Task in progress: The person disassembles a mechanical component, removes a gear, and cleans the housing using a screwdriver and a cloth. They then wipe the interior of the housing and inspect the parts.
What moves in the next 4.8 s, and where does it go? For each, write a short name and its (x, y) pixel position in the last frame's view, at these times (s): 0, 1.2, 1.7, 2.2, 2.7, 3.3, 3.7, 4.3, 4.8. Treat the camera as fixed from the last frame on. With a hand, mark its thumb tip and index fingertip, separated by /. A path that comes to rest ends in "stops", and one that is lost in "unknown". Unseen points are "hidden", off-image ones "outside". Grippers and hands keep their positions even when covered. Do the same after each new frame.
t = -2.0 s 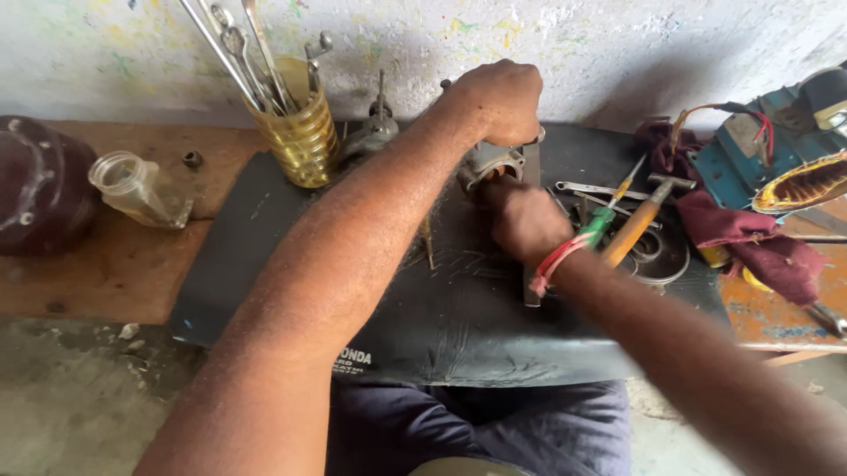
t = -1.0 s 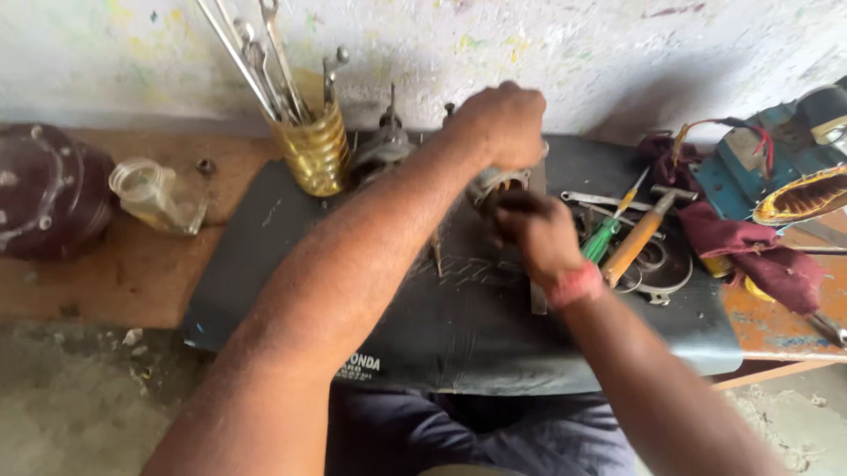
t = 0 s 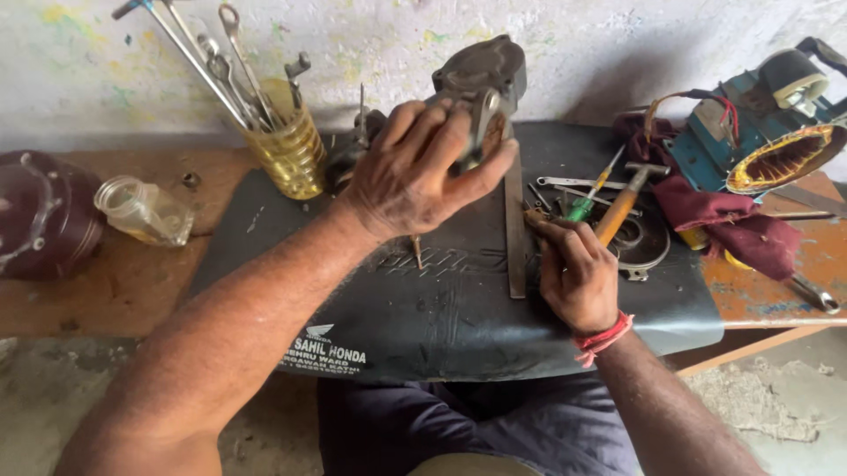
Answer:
grey metal gear housing: (476, 99) (490, 167) (471, 172) (472, 164) (480, 166) (479, 164) (466, 158) (470, 169) (470, 164)
worn piece of emery cloth: (537, 217) hidden (486, 110) (471, 99) (511, 159) (489, 164) (476, 167) (505, 159) (512, 174)
left hand: (493, 165)/(515, 152) (452, 185)/(442, 157) (463, 202)/(434, 141) (489, 141)/(471, 112) (479, 136)/(494, 117) (478, 130)/(500, 127) (465, 124)/(489, 119) (455, 128)/(480, 120) (451, 127)/(477, 119)
right hand: (549, 242)/(540, 221) (526, 147)/(518, 146) (490, 149)/(489, 121) (464, 135)/(469, 115) (511, 187)/(512, 153) (506, 193)/(491, 173) (476, 194)/(467, 182) (505, 171)/(505, 166) (518, 184)/(512, 175)

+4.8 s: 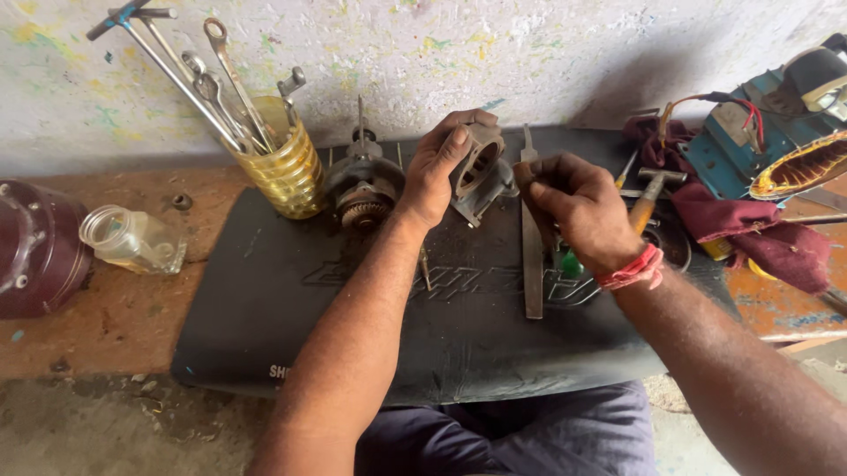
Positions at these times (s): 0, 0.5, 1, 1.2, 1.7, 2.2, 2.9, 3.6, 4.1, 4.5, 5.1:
worn piece of emery cloth: (527, 178) (511, 138) (522, 157) (513, 158) (489, 161) (482, 133) (472, 91) (470, 202) (418, 126) stops
left hand: (461, 132)/(487, 121) (456, 132)/(483, 121) (467, 136)/(490, 124) (472, 137)/(495, 125) (472, 135)/(491, 124) (480, 138)/(485, 123) (475, 110)/(463, 95) (474, 221)/(468, 215) (446, 185)/(435, 158) (460, 195)/(454, 171) (455, 182)/(455, 172)
right hand: (533, 189)/(526, 180) (485, 205)/(466, 177) (488, 211)/(465, 184) (474, 194)/(471, 187) (510, 161)/(502, 159) (520, 138)/(510, 138) (488, 166)/(491, 131) (477, 158)/(502, 140) (491, 152)/(503, 156) stops

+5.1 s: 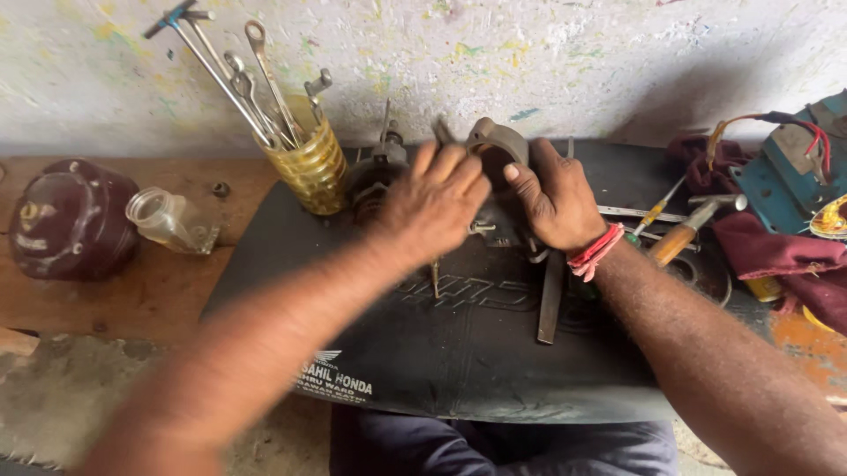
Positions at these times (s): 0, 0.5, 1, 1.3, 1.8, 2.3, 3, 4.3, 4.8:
left hand: (473, 192)/(474, 182) (489, 205)/(491, 190) (490, 209)/(487, 194) (459, 185)/(451, 166) (479, 196)/(475, 185) (494, 206)/(498, 183) (482, 199)/(481, 185) (470, 189)/(467, 168) (487, 200)/(487, 186)

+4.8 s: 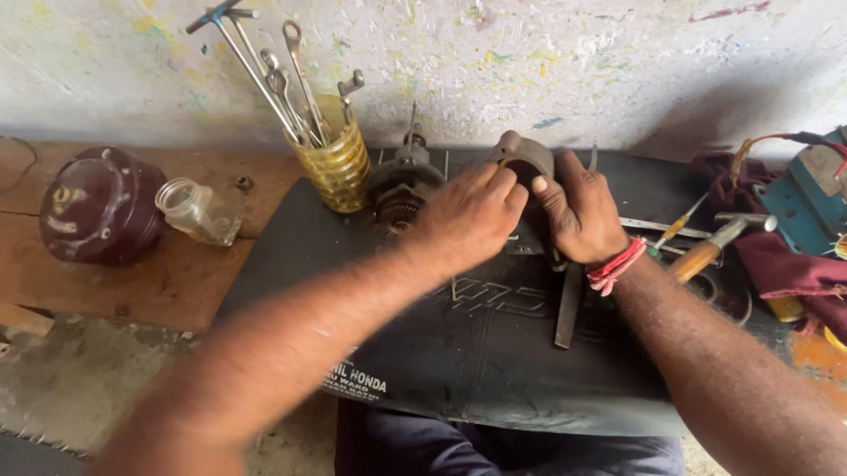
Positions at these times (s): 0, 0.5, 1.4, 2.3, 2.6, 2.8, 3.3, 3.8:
grey metal gear housing: (527, 168) (515, 175) (516, 192) (555, 172) (539, 174) (541, 167) (530, 170) (547, 174)
worn piece of emery cloth: hidden hidden (514, 311) (486, 319) (486, 319) (486, 319) (486, 319) (474, 324)
left hand: (507, 207)/(508, 194) (507, 210)/(512, 197) (501, 325)/(501, 310) (510, 205)/(507, 148) (531, 232)/(505, 128) (512, 197)/(512, 135) (529, 169)/(521, 156) (540, 167)/(532, 153)
right hand: (534, 177)/(544, 175) (528, 185)/(543, 179) (521, 247)/(530, 162) (546, 191)/(550, 149) (541, 205)/(559, 152) (536, 203)/(548, 157) (540, 191)/(567, 165) (494, 321)/(485, 309)

